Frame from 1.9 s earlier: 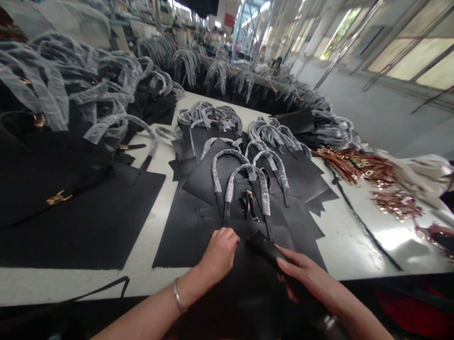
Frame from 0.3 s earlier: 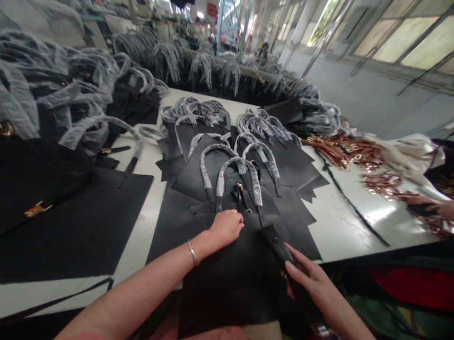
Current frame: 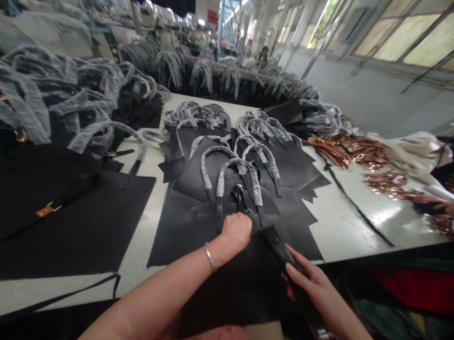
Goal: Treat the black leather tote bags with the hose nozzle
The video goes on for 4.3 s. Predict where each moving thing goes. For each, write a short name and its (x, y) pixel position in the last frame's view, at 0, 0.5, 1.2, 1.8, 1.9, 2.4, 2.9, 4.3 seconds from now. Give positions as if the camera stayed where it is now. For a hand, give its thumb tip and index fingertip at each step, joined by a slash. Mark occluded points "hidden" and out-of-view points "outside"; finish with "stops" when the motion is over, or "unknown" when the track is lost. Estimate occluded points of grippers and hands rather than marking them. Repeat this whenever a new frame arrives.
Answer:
black hose nozzle: (281, 253) (289, 260) (281, 252) (281, 251) (280, 251) (273, 248) (270, 247) (264, 250)
left hand: (244, 230)/(244, 226) (237, 224)/(240, 223) (247, 228)/(242, 231) (244, 224)/(243, 229) (241, 223)/(242, 228) (245, 228)/(245, 229) (245, 227)/(242, 227) (230, 246)/(236, 236)
right hand: (287, 262)/(283, 246) (297, 269)/(289, 249) (287, 262)/(283, 243) (287, 262)/(283, 244) (287, 262)/(284, 244) (278, 259)/(276, 242) (275, 257)/(274, 241) (269, 262)/(267, 243)

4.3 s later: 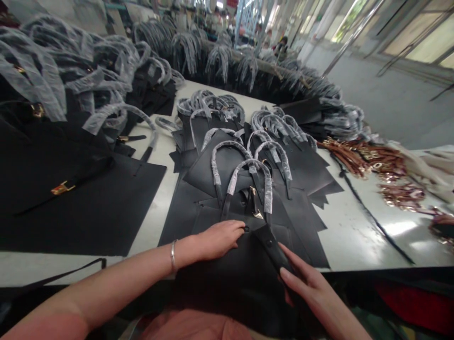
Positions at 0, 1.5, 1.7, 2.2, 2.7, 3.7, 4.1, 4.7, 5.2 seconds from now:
black hose nozzle: (275, 253) (256, 227) (241, 247) (234, 235) (247, 219) (216, 220) (211, 216) (264, 222) (269, 250)
black leather tote bag: (231, 274) (233, 278) (234, 279) (234, 275) (235, 277) (235, 265) (238, 261) (232, 258) (232, 258)
left hand: (238, 244)/(244, 235) (233, 264)/(231, 263) (233, 267)/(229, 267) (229, 265)/(227, 267) (229, 264)/(226, 267) (232, 262)/(227, 263) (232, 262)/(226, 262) (234, 217)/(234, 212) (244, 191)/(247, 192)
right hand: (280, 267)/(276, 245) (254, 232)/(254, 219) (243, 243)/(239, 234) (234, 228)/(232, 229) (243, 217)/(242, 210) (209, 213)/(206, 213) (202, 209)/(202, 210) (265, 227)/(268, 217) (276, 260)/(274, 242)

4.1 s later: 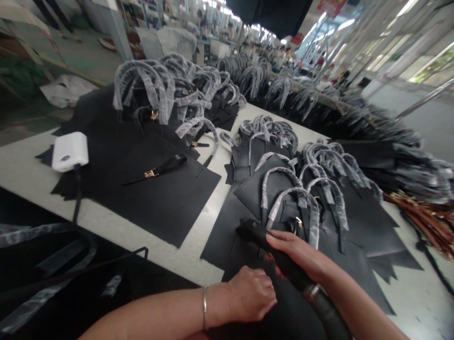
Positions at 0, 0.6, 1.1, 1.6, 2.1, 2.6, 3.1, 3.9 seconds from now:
black hose nozzle: (266, 243) (324, 274) (323, 310) (323, 310) (306, 281) (288, 262) (281, 251) (325, 313)
black leather tote bag: (280, 304) (275, 298) (270, 296) (263, 305) (256, 298) (256, 288) (255, 281) (263, 298)
left hand: (274, 303)/(265, 298) (283, 251)/(283, 245) (294, 225)/(296, 227) (296, 229)/(295, 220) (291, 232)/(298, 221) (278, 206)/(279, 206) (274, 197)/(274, 199) (303, 231)/(301, 224)
right hand: (261, 233)/(254, 232) (334, 283)/(325, 268) (341, 331)/(326, 302) (335, 325)/(324, 295) (306, 280)/(292, 258) (295, 264)/(284, 247) (285, 249)/(274, 238) (328, 338)/(328, 303)

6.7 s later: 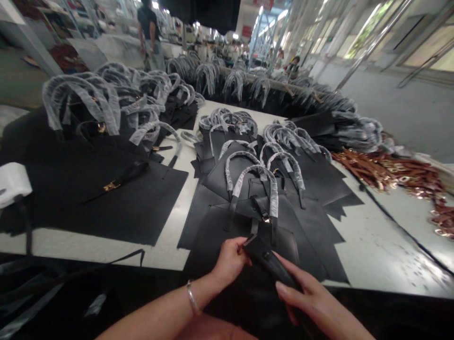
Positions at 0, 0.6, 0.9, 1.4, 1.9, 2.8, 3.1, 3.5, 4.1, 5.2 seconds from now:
black hose nozzle: (273, 267) (271, 247) (272, 232) (325, 269) (357, 311) (359, 313) (360, 292) (307, 267) (303, 260) (325, 235)
black leather tote bag: (243, 281) (242, 277) (241, 274) (242, 271) (237, 263) (213, 242) (259, 266) (252, 275) (251, 272) (257, 269)
left hand: (256, 254)/(258, 255) (236, 227)/(236, 216) (236, 226)/(236, 214) (229, 218)/(220, 212) (223, 202)/(218, 206) (243, 124)/(254, 135) (297, 198)/(291, 207) (262, 240)/(265, 237) (262, 243)/(264, 238) (257, 244)/(264, 234)
right hand: (277, 275)/(270, 251) (273, 253)/(269, 237) (271, 239)/(272, 223) (332, 283)/(328, 264) (361, 319)/(355, 294) (364, 323)/(359, 300) (364, 307)/(359, 284) (311, 271)/(305, 254) (305, 255)/(296, 249) (321, 228)/(317, 223)

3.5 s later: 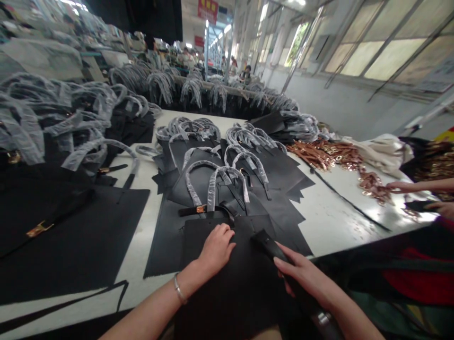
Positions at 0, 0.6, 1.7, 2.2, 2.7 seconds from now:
black hose nozzle: (274, 253) (270, 248) (283, 219) (245, 238) (234, 249)
black leather tote bag: (228, 279) (229, 278) (236, 272) (231, 274) (231, 275)
left hand: (234, 241)/(236, 237) (234, 244)/(236, 238) (230, 246)/(236, 234) (223, 258)/(229, 247) (226, 270)/(231, 266)
right hand: (276, 256)/(273, 242) (270, 243)/(265, 240) (279, 215)/(277, 211) (242, 238)/(241, 228) (233, 253)/(230, 238)

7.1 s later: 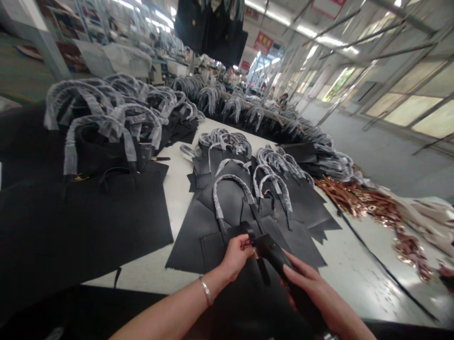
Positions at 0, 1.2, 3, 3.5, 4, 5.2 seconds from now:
black hose nozzle: (277, 259) (255, 255) (244, 250) (214, 261) (208, 253) (268, 258)
black leather tote bag: (248, 288) (245, 291) (245, 290) (244, 288) (245, 293) (222, 293)
left hand: (259, 251)/(262, 242) (236, 236)/(237, 245) (226, 285)/(230, 279) (229, 295)/(230, 294) (236, 309)/(241, 288) (227, 272)/(233, 257)
right hand: (280, 260)/(276, 246) (261, 266)/(257, 249) (240, 247)/(237, 242) (211, 257)/(210, 248) (206, 253)/(205, 243) (269, 253)/(263, 248)

